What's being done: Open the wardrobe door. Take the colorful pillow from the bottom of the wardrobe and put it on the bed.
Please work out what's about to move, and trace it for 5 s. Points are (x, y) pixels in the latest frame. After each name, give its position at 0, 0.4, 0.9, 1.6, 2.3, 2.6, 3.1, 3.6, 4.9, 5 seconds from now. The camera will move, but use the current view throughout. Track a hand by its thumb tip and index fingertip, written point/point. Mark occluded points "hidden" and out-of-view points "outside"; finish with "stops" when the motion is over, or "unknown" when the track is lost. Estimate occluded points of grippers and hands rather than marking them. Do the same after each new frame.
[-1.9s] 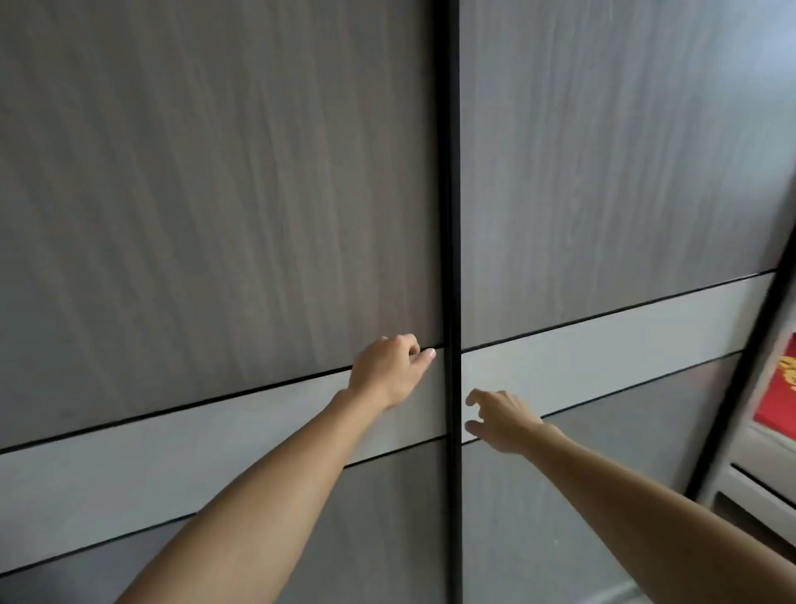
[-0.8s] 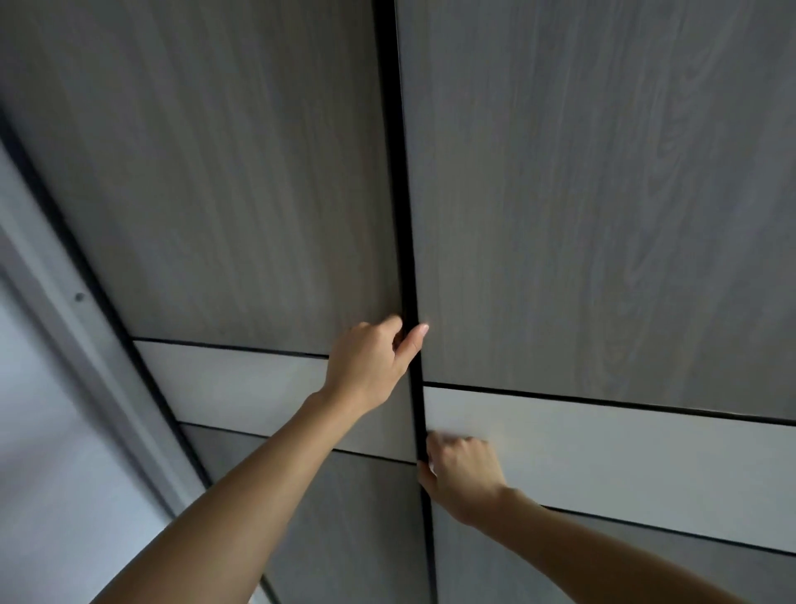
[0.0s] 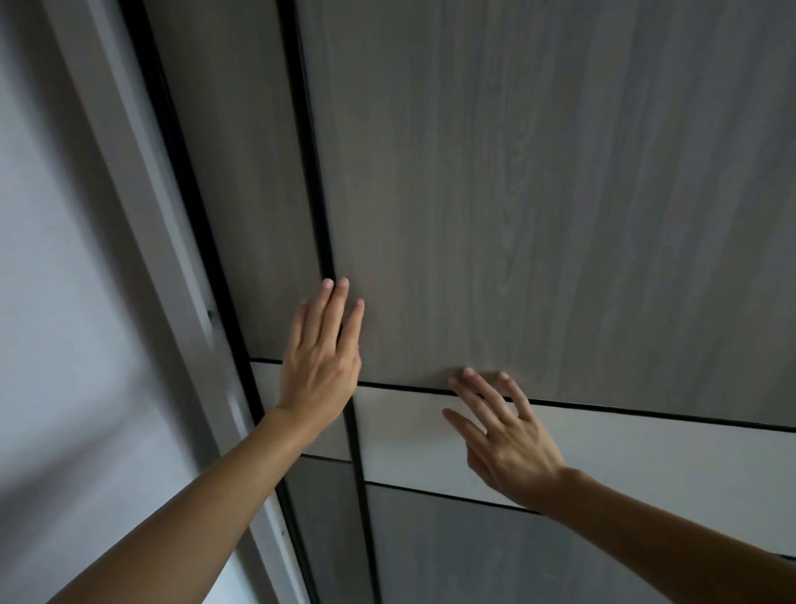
grey sliding wardrobe door with white band: (585, 305) (514, 295) (487, 296) outside stops
left hand: (349, 341)/(351, 298) (257, 349)/(265, 298) (224, 353)/(220, 306) (557, 546)/(539, 540) outside outside outside outside outside outside
right hand: (472, 442)/(450, 410) (422, 432)/(388, 397) (390, 438)/(355, 398) outside outside outside outside outside outside outside

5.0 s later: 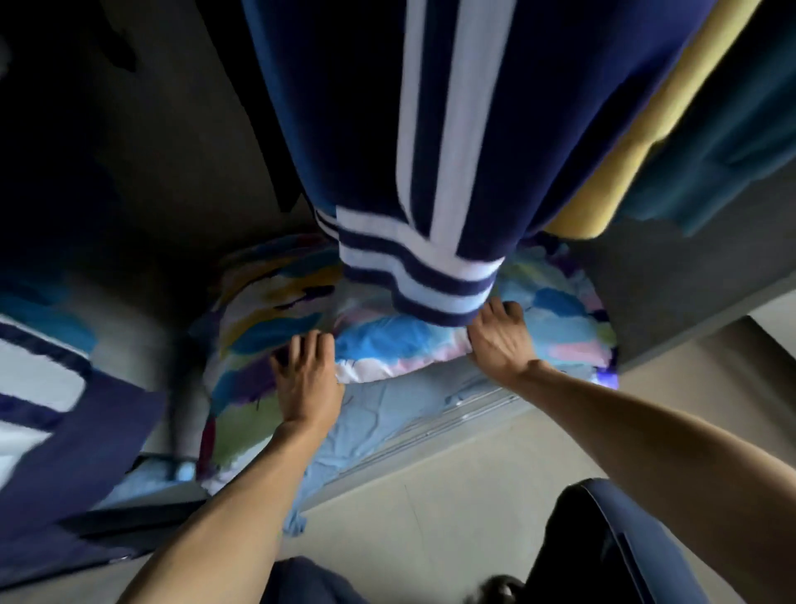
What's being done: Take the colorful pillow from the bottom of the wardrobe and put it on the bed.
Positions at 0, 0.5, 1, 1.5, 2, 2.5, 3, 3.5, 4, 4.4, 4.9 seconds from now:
colorful feather-print pillow: (398, 330) hidden hidden hidden hidden hidden hidden hidden outside outside outside
left hand: (317, 385)/(323, 357) (310, 571)/(309, 504) unknown
right hand: (479, 337)/(470, 315) (665, 510)/(636, 440) unknown

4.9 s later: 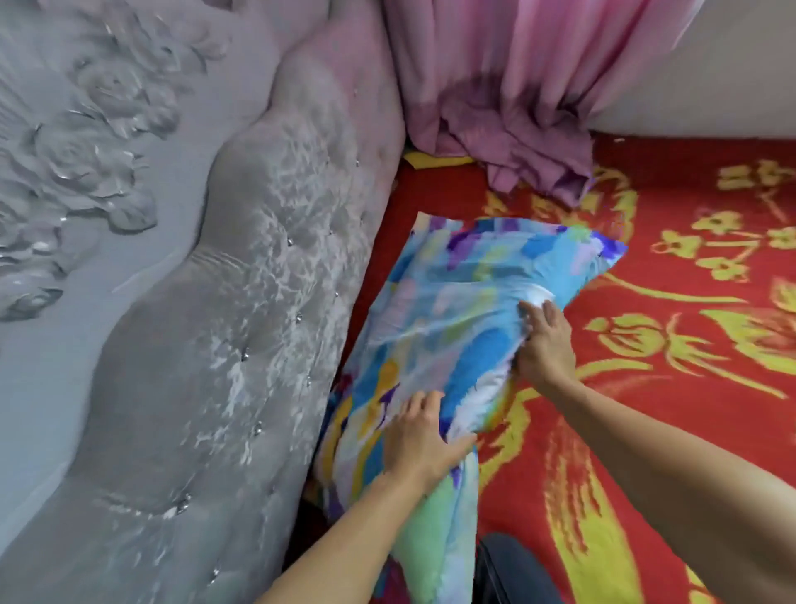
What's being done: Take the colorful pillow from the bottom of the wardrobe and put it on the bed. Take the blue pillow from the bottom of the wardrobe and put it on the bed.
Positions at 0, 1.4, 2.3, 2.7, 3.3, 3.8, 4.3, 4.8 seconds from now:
colorful feather-print pillow: (435, 355) (475, 289) (453, 270) (457, 266) (465, 263) stops
left hand: (472, 434)/(442, 403) (427, 246)/(402, 237) (399, 262)/(383, 242) (397, 311)/(381, 290) (356, 464)/(351, 453) outside outside outside
right hand: (528, 338)/(522, 311) (541, 255)/(565, 242) (499, 241)/(517, 221) (487, 301)/(503, 282) (445, 448)/(461, 447) outside outside outside

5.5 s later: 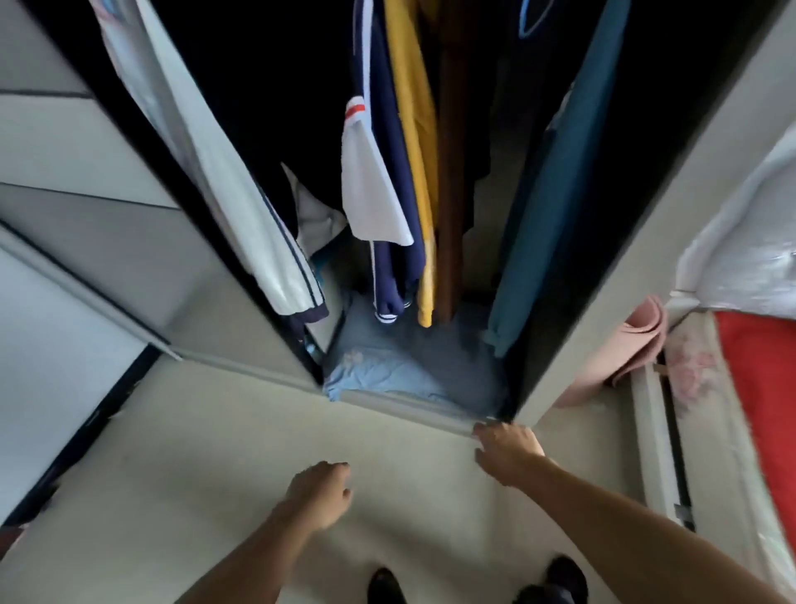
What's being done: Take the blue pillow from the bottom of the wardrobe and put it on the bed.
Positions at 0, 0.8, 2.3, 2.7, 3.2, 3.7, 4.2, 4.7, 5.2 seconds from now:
blue pillow: (417, 361) (417, 361) (402, 387) (381, 418) (364, 509) outside outside outside outside
left hand: (353, 488)/(348, 475) (345, 428)/(345, 427) (357, 404)/(361, 377) (334, 419)/(336, 411) (327, 468)/(334, 462) (456, 545)/(466, 536) (747, 565)/(765, 564) outside outside
right hand: (478, 445)/(478, 431) (424, 428)/(426, 415) (426, 420)/(427, 409) (411, 450)/(414, 435) (419, 547)/(427, 532) outside outside outside outside

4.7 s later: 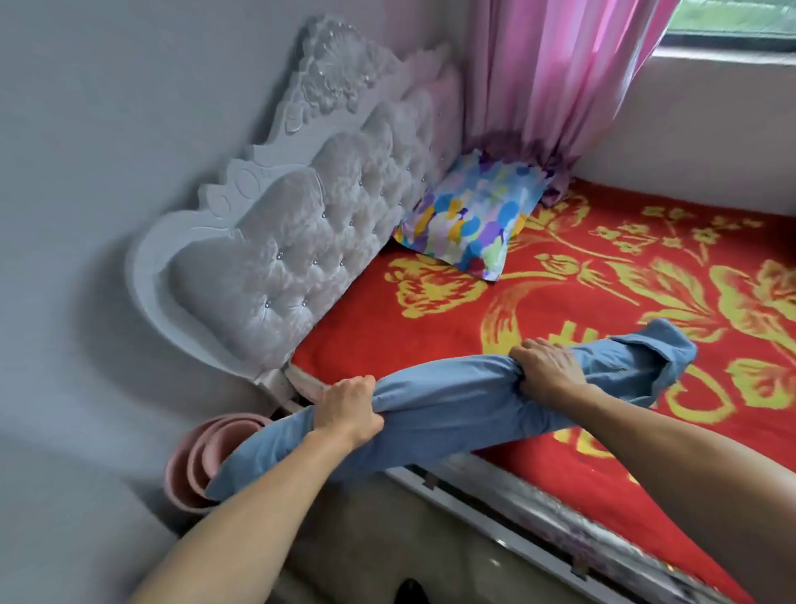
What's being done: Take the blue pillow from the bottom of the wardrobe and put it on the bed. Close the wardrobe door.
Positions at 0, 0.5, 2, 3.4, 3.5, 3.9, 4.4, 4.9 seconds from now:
blue pillow: (448, 408) (404, 301) (424, 321) (403, 297) (404, 305) stops
left hand: (369, 411)/(370, 399) (347, 302)/(341, 297) (398, 278)/(380, 292) (364, 311)/(364, 304) (361, 319)/(358, 319) (356, 353)/(351, 354) (278, 578)/(266, 574) unknown
right hand: (523, 377)/(517, 363) (455, 269)/(450, 259) (478, 320)/(478, 339) (419, 331)/(429, 325) (423, 336)/(430, 339) (435, 345)/(437, 343) (351, 439)/(346, 429) outside

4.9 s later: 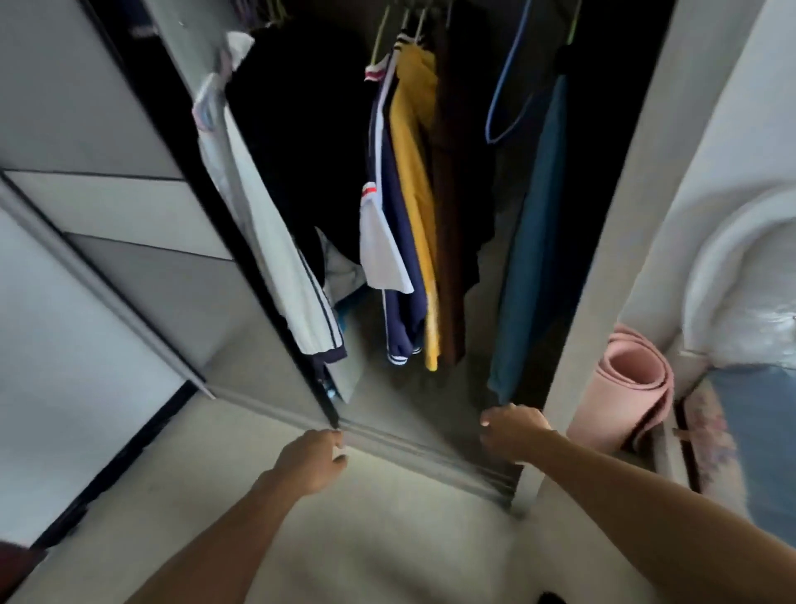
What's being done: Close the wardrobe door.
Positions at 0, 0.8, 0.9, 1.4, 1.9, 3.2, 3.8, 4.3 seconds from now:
grey sliding wardrobe door with white band: (112, 193) (112, 193) (112, 193) (84, 114) (115, 111) (288, 87) (364, 82) (416, 87)
left hand: (347, 452)/(344, 439) (156, 282)/(156, 281) (148, 249)/(149, 250) (143, 104)/(137, 114) (167, 101)/(165, 111) (311, 135)/(341, 113) (410, 135)/(443, 109) (478, 137)/(511, 110)
right hand: (482, 429)/(483, 425) (232, 259)/(241, 262) (216, 248)/(232, 252) (217, 236)/(238, 240) (238, 236)/(256, 247) (389, 257)/(423, 264) (461, 257)/(501, 274) (503, 262)/(553, 283)

